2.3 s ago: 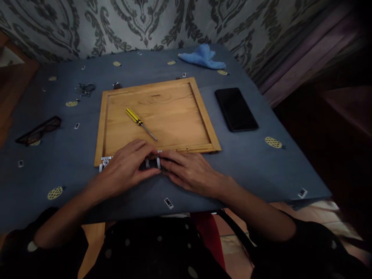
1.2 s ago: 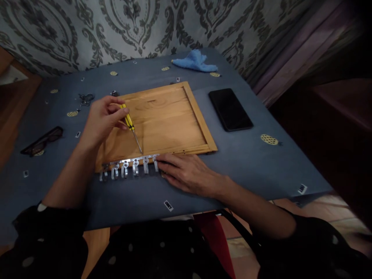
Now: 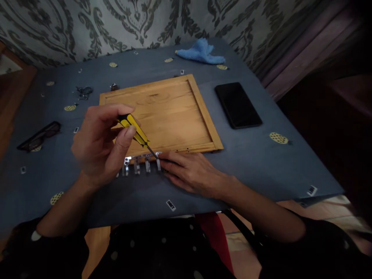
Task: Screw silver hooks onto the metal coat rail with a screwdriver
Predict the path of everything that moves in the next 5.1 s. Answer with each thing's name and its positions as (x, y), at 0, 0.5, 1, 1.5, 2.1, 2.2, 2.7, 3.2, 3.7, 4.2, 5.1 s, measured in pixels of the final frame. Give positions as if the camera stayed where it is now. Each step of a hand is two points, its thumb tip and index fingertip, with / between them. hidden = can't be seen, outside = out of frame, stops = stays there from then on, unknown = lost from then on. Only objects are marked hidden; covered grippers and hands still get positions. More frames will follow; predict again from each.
yellow and black screwdriver: (139, 136) (140, 137) (140, 138) (140, 140) (142, 138) (141, 138) (140, 137) (140, 136) (140, 138) (145, 137) (145, 141)
left hand: (132, 130)/(129, 109) (133, 133)/(130, 111) (135, 136)/(135, 109) (145, 143)/(138, 119) (145, 140)/(145, 111) (144, 139)/(143, 110) (144, 139)/(142, 108) (144, 138)/(144, 109) (150, 139)/(144, 109) (146, 141)/(148, 109) (148, 143)/(148, 118)

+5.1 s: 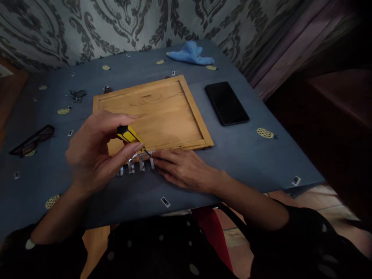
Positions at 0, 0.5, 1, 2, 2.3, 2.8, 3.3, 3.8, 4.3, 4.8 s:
yellow and black screwdriver: (134, 139) (135, 141) (136, 141) (135, 141) (135, 140) (132, 140) (132, 141) (127, 138) (133, 139) (134, 142)
left hand: (139, 142)/(134, 117) (140, 145)/(136, 118) (142, 145)/(136, 118) (139, 145)/(135, 120) (141, 145)/(136, 117) (139, 142)/(138, 117) (141, 143)/(143, 118) (133, 138)/(126, 107) (136, 143)/(137, 115) (136, 145)/(141, 127)

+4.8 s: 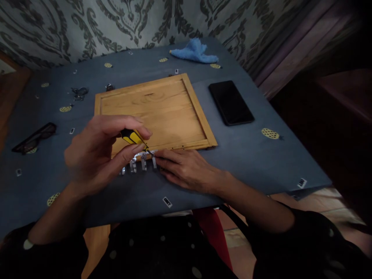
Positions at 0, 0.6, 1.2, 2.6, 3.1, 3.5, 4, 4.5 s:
yellow and black screwdriver: (138, 141) (142, 145) (139, 143) (138, 139) (138, 138) (127, 133) (137, 137) (143, 142)
left hand: (139, 144)/(146, 125) (142, 149)/(152, 135) (144, 144)/(153, 128) (144, 145)/(151, 116) (147, 146)/(145, 116) (138, 140)/(131, 105) (142, 144)/(144, 116) (149, 147)/(150, 130)

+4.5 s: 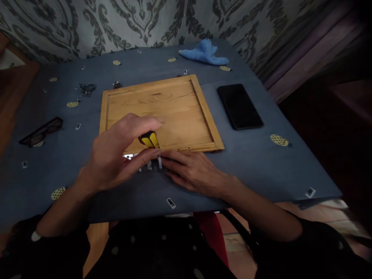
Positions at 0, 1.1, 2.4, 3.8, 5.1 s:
left hand: (158, 147)/(161, 130) (154, 146)/(161, 120) (151, 142)/(160, 114) (154, 144)/(157, 122) (154, 146)/(157, 125)

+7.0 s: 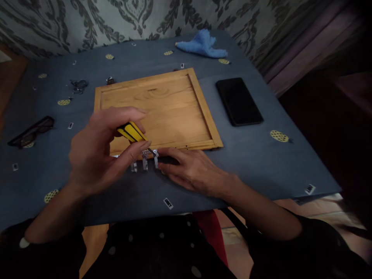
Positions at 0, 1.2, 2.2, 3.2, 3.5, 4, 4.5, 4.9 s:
left hand: (145, 142)/(145, 114) (142, 137)/(139, 104) (150, 145)/(153, 125) (144, 137)/(147, 122) (145, 140)/(147, 123) (143, 141)/(150, 119) (142, 141)/(143, 116) (143, 143)/(144, 123)

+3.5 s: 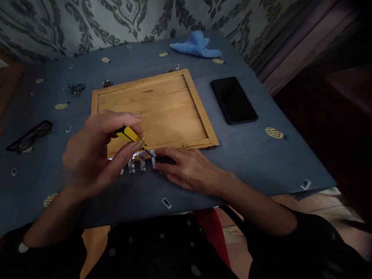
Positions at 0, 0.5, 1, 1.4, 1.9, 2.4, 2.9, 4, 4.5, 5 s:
left hand: (141, 141)/(141, 124) (139, 142)/(143, 121) (138, 142)/(137, 118) (139, 144)/(139, 125) (140, 145)/(159, 118) unknown

